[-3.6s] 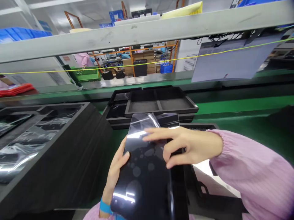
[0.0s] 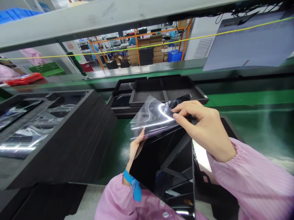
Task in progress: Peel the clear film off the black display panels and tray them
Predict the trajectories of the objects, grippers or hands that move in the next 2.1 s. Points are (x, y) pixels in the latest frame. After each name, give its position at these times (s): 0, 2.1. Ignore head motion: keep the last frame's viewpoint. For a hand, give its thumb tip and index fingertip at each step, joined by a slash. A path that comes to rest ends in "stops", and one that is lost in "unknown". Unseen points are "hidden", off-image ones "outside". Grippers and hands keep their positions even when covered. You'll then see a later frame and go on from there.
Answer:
clear protective film: (154, 119) (149, 109)
right hand: (175, 114)/(181, 124) (179, 107)/(182, 115)

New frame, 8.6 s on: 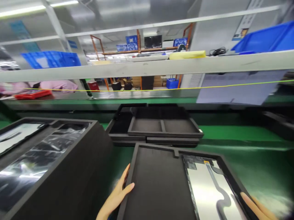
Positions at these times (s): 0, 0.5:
black display panel with silver back: (212, 189) (194, 182)
black foam tray: (179, 186) (167, 179)
left hand: (131, 180)/(128, 164) (118, 178)/(117, 168)

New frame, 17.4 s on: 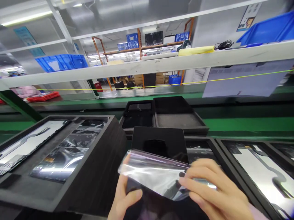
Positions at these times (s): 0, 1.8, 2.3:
black display panel with silver back: (158, 174) (170, 195) (163, 191)
clear protective film: (156, 174) (149, 140) (147, 138)
left hand: (140, 188)/(132, 154) (139, 156)/(139, 143) (136, 151)/(139, 144)
right hand: (188, 190)/(174, 179) (176, 139)/(180, 147) (171, 138)/(175, 147)

